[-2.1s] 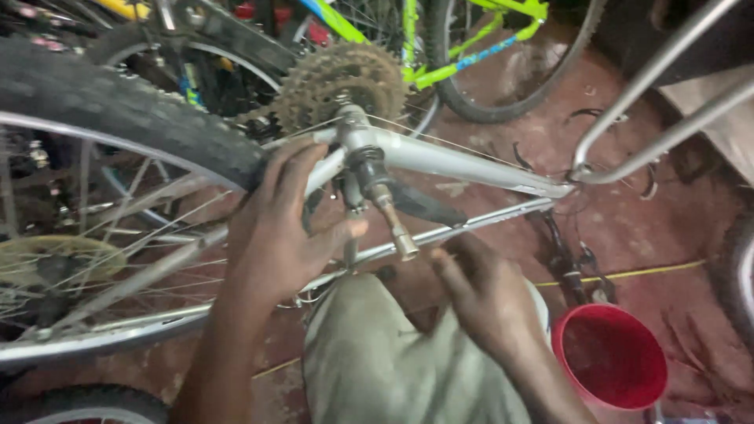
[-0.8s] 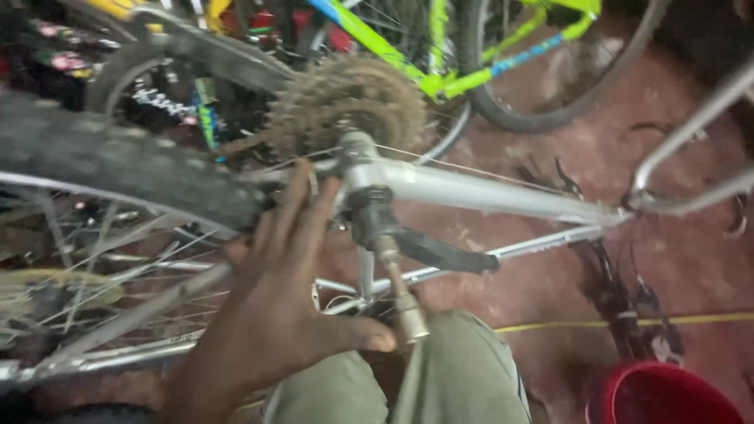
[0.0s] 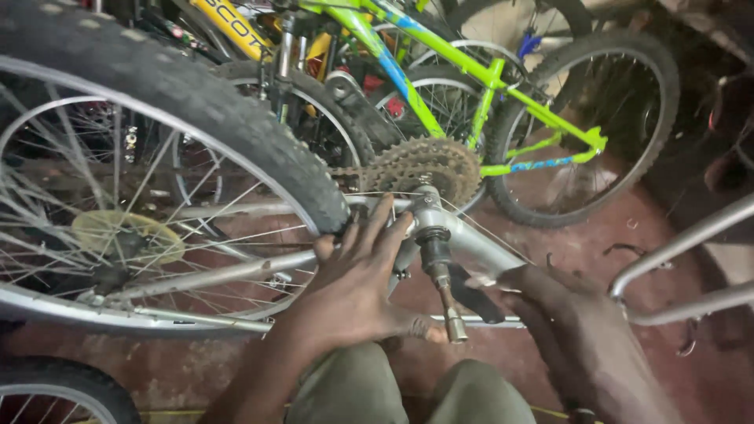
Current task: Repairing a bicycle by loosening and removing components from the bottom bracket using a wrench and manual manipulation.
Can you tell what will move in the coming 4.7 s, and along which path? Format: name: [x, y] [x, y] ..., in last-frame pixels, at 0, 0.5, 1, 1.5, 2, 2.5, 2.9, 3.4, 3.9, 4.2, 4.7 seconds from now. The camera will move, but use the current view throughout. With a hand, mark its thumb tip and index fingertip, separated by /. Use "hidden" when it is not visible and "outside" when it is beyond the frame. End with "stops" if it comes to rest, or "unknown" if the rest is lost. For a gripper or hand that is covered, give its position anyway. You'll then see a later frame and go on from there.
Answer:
silver open-ended wrench: [501, 283] [518, 251] [520, 256] [510, 256] [471, 296] [457, 294] [455, 289] [489, 285] [458, 290] [467, 294] [517, 259]
black crank arm: [469, 291] [469, 291] [469, 291] [469, 291] [429, 286] [408, 253] [410, 261] [416, 259] [426, 267] stops
left hand: [436, 341]/[404, 212] [431, 343]/[401, 212] [433, 345]/[401, 213] [434, 348]/[403, 211] [437, 349]/[402, 216] [477, 390]/[409, 254] [483, 369]/[428, 253] [475, 355]/[423, 273] [466, 372]/[426, 272] [467, 365]/[423, 268] [456, 366]/[414, 255]
right hand: [517, 311]/[512, 296] [475, 288]/[467, 279] [475, 294]/[469, 276] [465, 288]/[462, 273] [458, 301]/[456, 299] [453, 296]/[447, 288] [455, 294]/[447, 288] [480, 293]/[479, 286] [451, 309]/[446, 301] [459, 304]/[451, 290] [481, 292]/[462, 273]

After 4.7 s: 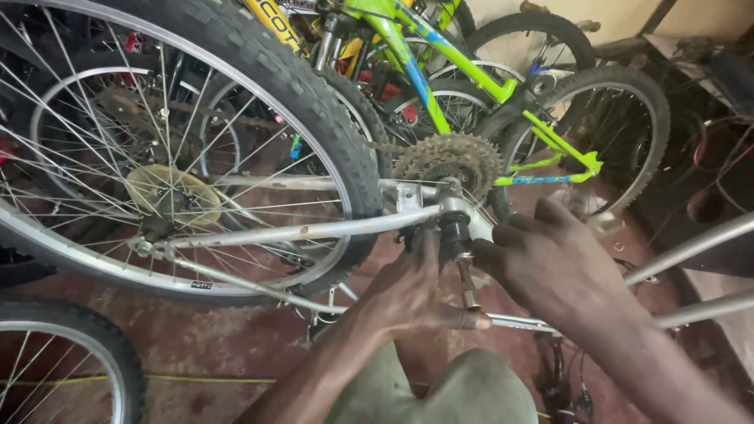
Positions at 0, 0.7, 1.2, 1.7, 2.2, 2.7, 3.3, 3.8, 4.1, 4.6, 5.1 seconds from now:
silver open-ended wrench: [536, 241] [465, 270] [480, 272] [514, 270] [461, 271] [536, 257] [461, 278] [533, 267] [525, 279] [483, 277] [473, 280]
left hand: [476, 323]/[441, 232] [481, 318]/[451, 241] [477, 321]/[446, 239] [474, 324]/[441, 234] [490, 318]/[452, 247] [479, 323]/[444, 243] [481, 321]/[453, 256] [481, 319]/[449, 243] [476, 320]/[443, 230] [476, 321]/[454, 239] [477, 321]/[457, 247]
right hand: [500, 268]/[484, 250] [462, 287]/[450, 271] [473, 281]/[465, 273] [497, 273]/[497, 263] [459, 286]/[454, 272] [485, 271]/[486, 249] [459, 290]/[452, 277] [489, 277]/[485, 252] [487, 274]/[488, 261] [477, 284]/[472, 269] [471, 286]/[460, 275]

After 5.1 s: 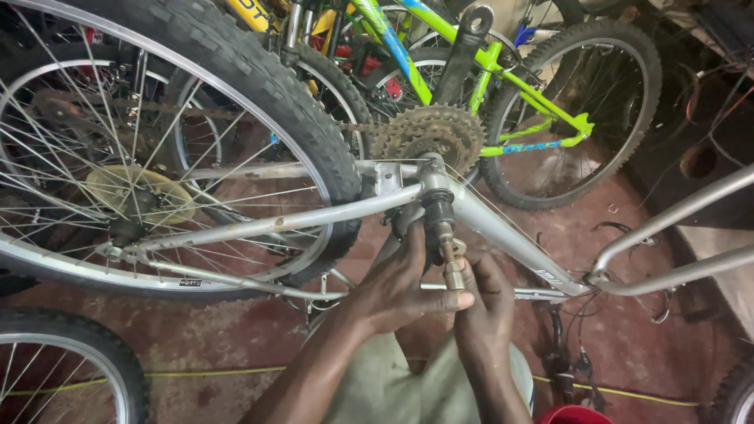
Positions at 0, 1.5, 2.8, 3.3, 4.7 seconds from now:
silver open-ended wrench: [459, 259] [485, 240] [471, 271] [531, 219] [474, 263]
metal crank puller tool: [449, 257] [430, 280] [449, 266] [450, 269] [448, 259]
black crank arm: [430, 237] [398, 247] [429, 249] [430, 250] [427, 243]
left hand: [461, 302]/[440, 227] [428, 313]/[419, 233] [477, 315]/[434, 238] [470, 312]/[439, 221] [470, 305]/[434, 228]
right hand: [458, 266]/[446, 255] [456, 263]/[445, 247] [464, 267]/[451, 276] [469, 242]/[473, 245] [460, 266]/[462, 263]

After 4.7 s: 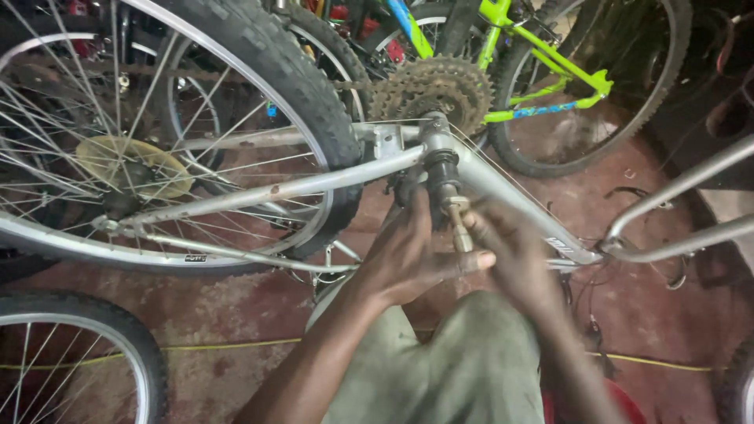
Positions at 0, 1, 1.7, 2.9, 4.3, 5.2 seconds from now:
silver open-ended wrench: [483, 224] [519, 226] [466, 220] [532, 182] [550, 200] [472, 257]
black crank arm: [434, 203] [430, 198] [428, 185] [432, 180] [443, 183] [447, 182]
left hand: [482, 265]/[440, 188] [480, 262]/[442, 189] [479, 272]/[421, 194] [471, 267]/[424, 195] [484, 269]/[426, 195] [498, 272]/[436, 209]
right hand: [469, 228]/[470, 224] [468, 212]/[475, 205] [466, 216]/[455, 218] [472, 212]/[490, 202] [477, 219]/[488, 200] [466, 191]/[449, 225]

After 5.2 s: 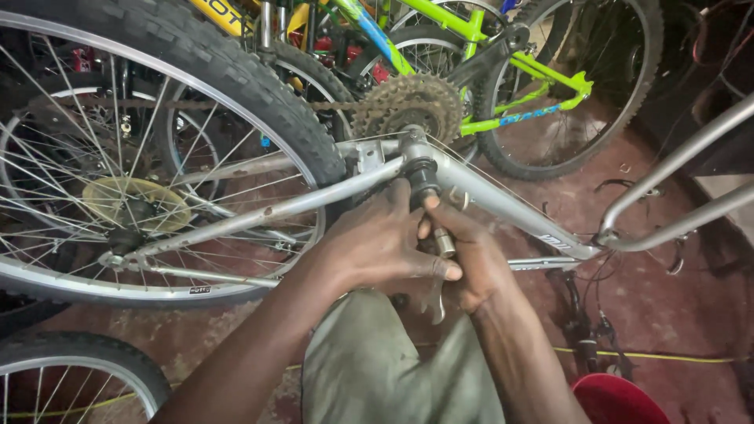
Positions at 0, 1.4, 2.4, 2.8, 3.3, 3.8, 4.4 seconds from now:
silver open-ended wrench: [445, 259] [451, 260] [466, 263] [462, 263] [478, 278] [482, 281] [475, 271]
black crank arm: [412, 192] [409, 203] [413, 203] [414, 202] [415, 206] [417, 211] [414, 212]
left hand: [464, 270]/[409, 218] [452, 273]/[401, 222] [448, 273]/[402, 220] [450, 271]/[405, 219] [450, 272]/[401, 216] [452, 262]/[407, 220] [454, 273]/[408, 223]
right hand: [432, 198]/[421, 231] [425, 202]/[417, 229] [436, 219]/[426, 239] [438, 214]/[429, 238] [440, 227]/[440, 251] [443, 229]/[449, 261] [446, 230]/[429, 248]

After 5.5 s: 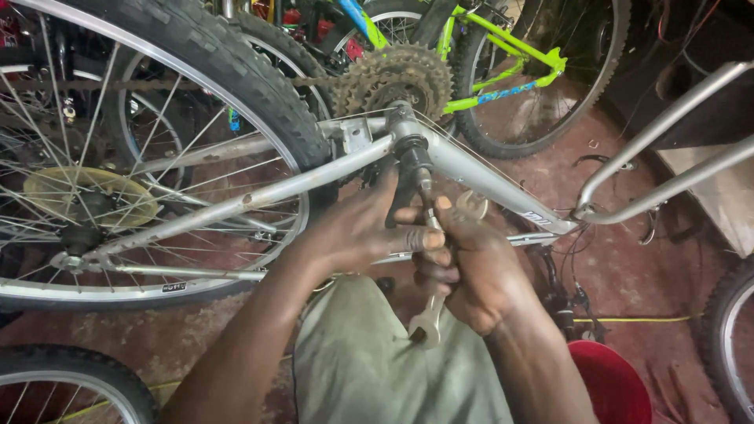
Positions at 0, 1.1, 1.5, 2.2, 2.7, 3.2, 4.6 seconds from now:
silver open-ended wrench: [448, 271] [512, 232] [464, 261] [454, 258] [455, 253] hidden [499, 161]
left hand: [456, 242]/[412, 185] [450, 237]/[406, 186] [443, 236]/[406, 181] [443, 237]/[401, 181] [446, 242]/[398, 172] [435, 248]/[398, 174] [436, 249]/[389, 176]
right hand: [444, 192]/[413, 217] [469, 214]/[458, 197] [427, 239]/[422, 215] [420, 234]/[410, 207] [425, 236]/[427, 198] [498, 252]/[488, 220] [462, 189]/[436, 172]

